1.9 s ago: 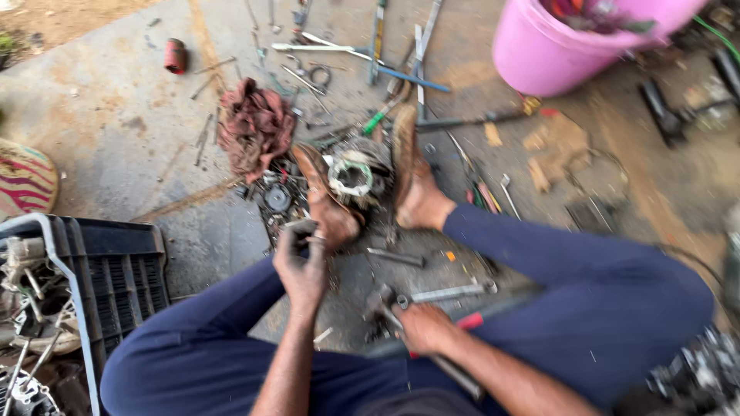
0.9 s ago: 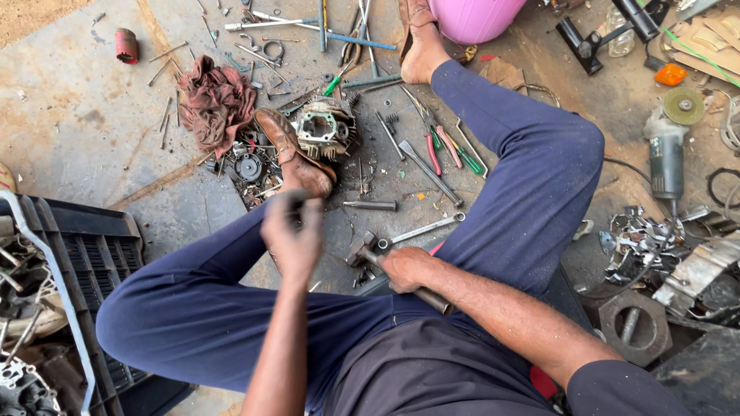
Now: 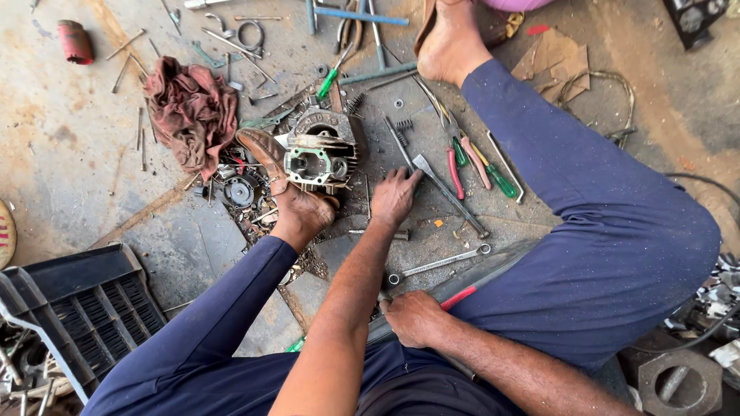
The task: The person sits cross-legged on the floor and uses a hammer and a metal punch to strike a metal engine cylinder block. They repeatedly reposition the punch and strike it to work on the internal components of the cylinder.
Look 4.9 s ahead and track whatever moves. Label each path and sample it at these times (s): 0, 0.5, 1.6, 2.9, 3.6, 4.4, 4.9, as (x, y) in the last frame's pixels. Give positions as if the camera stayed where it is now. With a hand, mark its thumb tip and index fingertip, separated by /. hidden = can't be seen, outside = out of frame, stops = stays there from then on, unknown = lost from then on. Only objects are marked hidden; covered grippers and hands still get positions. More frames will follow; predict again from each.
metal-handled sledge hammer: (414, 328) (416, 327) (398, 308) (392, 320) (430, 294) (491, 246) (480, 231)
thin steel rod punch: (398, 143) (402, 184) hidden hidden (348, 160) (362, 174) (363, 175)
left hand: (409, 188)/(418, 173) (411, 187)/(410, 178) (338, 156)/(333, 137) (338, 159)/(345, 144) (355, 168)/(351, 159) (360, 180)/(359, 158) (360, 177)/(357, 157)
right hand: (401, 323)/(390, 301) (403, 324)/(383, 295) (397, 315)/(385, 301) (390, 323)/(383, 307) (408, 305)/(409, 268) (470, 268)/(454, 251) (457, 244)/(450, 249)

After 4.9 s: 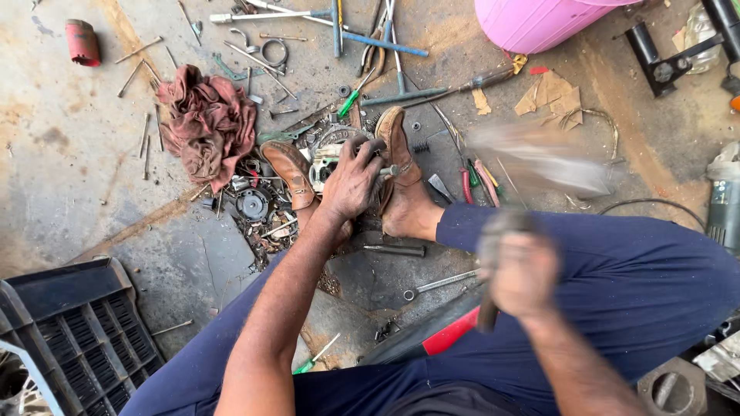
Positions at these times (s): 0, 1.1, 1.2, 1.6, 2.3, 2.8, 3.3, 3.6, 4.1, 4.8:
metal-handled sledge hammer: (518, 220) (517, 210) (553, 195) (453, 225) (482, 244) (455, 271) (435, 288) (431, 284) (442, 281) (439, 291)
finned engine cylinder head: (341, 169) (341, 169) (341, 169) (341, 169) (341, 169) (336, 156) (364, 196) (412, 263) (475, 326) (458, 226)
thin steel rod punch: (385, 172) (376, 160) (377, 161) (382, 208) (388, 276) (367, 257) stops
left hand: (383, 174)/(380, 154) (379, 166)/(372, 152) (380, 166)/(371, 153) (378, 167)/(370, 150) (416, 265)/(407, 256) (333, 185)/(326, 118) (372, 221)/(368, 177) (420, 297)/(419, 263) (508, 368)/(454, 372) (501, 300)/(390, 221)
right hand: (499, 230)/(487, 236) (506, 237)/(487, 235) (534, 232)/(507, 222) (457, 229)/(445, 246) (486, 232)/(469, 251) (444, 257)/(444, 274) (422, 282)/(434, 285) (416, 284)/(428, 284) (424, 284)/(431, 276) (425, 297)/(442, 290)

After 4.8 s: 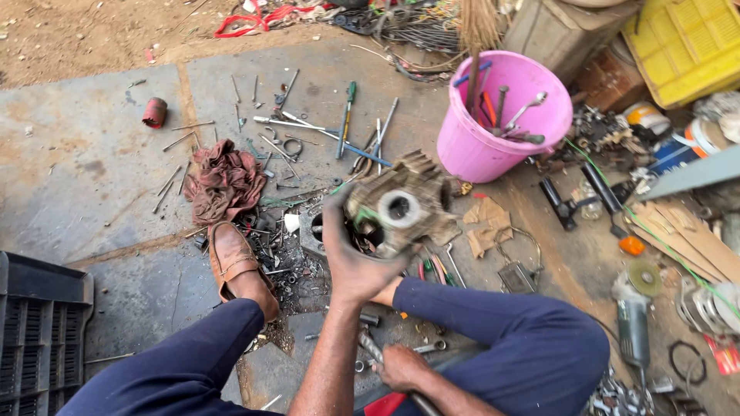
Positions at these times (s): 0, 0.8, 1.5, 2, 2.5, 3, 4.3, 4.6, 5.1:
metal-handled sledge hammer: (387, 365) (393, 373) (397, 375) stops
finned engine cylinder head: (395, 210) (391, 233) (400, 237) (406, 255) (401, 243) (397, 231) (400, 244) (399, 257) (397, 249)
left hand: (415, 245)/(358, 186) (368, 236)/(399, 219) (376, 237)/(406, 221) (379, 236)/(406, 221) unknown

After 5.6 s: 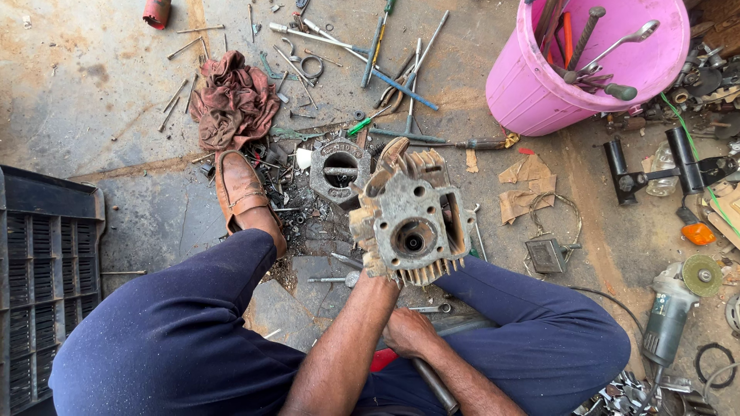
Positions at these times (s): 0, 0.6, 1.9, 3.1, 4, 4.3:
metal-handled sledge hammer: (401, 341) (398, 339) (391, 338) (379, 355) (378, 360) (371, 363)
finned engine cylinder head: (415, 225) (368, 168) (333, 172) (335, 183) stops
left hand: (388, 195)/(424, 184) (352, 174)/(354, 159) (321, 183)/(299, 174) (319, 205)/(306, 176) (301, 217)/(310, 182) (306, 213)/(311, 186)
right hand: (382, 326)/(388, 327) (378, 329)/(394, 321) (377, 332)/(393, 324) (372, 349)/(374, 336) (370, 355)/(369, 339) (362, 356)/(363, 333)

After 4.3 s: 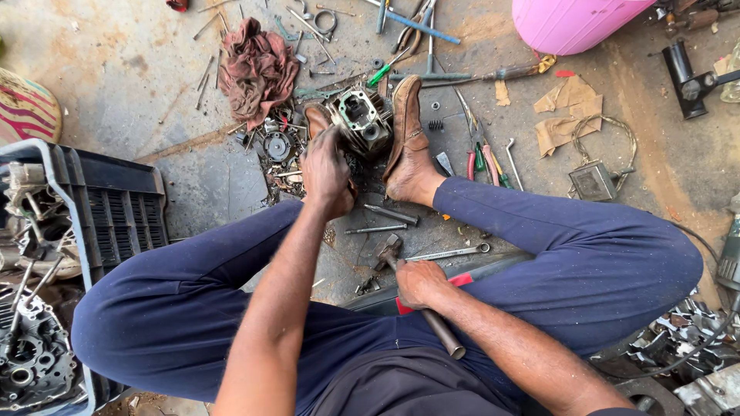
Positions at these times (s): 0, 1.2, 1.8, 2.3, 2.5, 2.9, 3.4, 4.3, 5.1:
thick steel punch: (392, 214) (392, 214) (386, 205) (348, 115) (350, 115) (361, 127) (365, 132) (377, 118) (371, 129)
left hand: (336, 156)/(337, 128) (377, 223)/(381, 209) (388, 213)/(393, 200) (358, 127)/(349, 112) (356, 129)/(348, 112) (357, 143)/(363, 124) (363, 139)/(362, 133) (364, 135)/(370, 118) (386, 137)/(384, 108)
right hand: (408, 285)/(409, 265) (409, 284)/(403, 267) (409, 286)/(403, 268) (411, 289)/(397, 257) (411, 289)/(396, 254) (412, 293)/(401, 261) (408, 288)/(398, 259) (405, 290)/(397, 262) (399, 277)/(411, 278)

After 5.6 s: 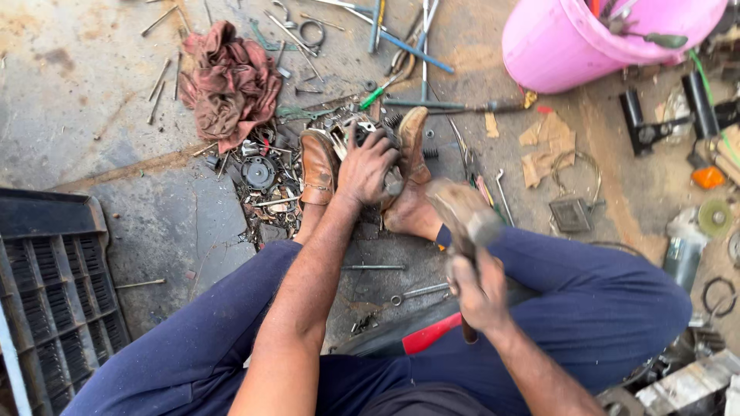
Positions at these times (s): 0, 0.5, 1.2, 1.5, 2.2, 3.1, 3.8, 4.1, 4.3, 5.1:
metal-handled sledge hammer: (466, 260) (437, 269) (439, 254) (452, 246) (440, 251) (456, 251) (454, 255) (451, 256) stops
thick steel punch: (391, 180) (389, 179) (387, 165) (388, 164) (383, 168) (396, 142) (384, 149) (383, 148) (384, 150) (381, 155)
left hand: (395, 181)/(393, 154) (385, 163)/(386, 145) (391, 174)/(375, 134) (389, 175)/(373, 138) (380, 178)/(364, 138) (391, 152)/(403, 139) (379, 160)/(393, 142) (376, 159)/(391, 141) (376, 158)/(394, 142) (387, 161)/(387, 147)
right hand: (456, 262)/(450, 263) (433, 256)/(426, 254) (446, 244)/(426, 258) (462, 237)/(440, 245) (447, 240)/(429, 252) (465, 234)/(438, 252) (461, 235)/(437, 252) (458, 236)/(435, 255) (458, 235)/(435, 254) (450, 237)/(431, 255)

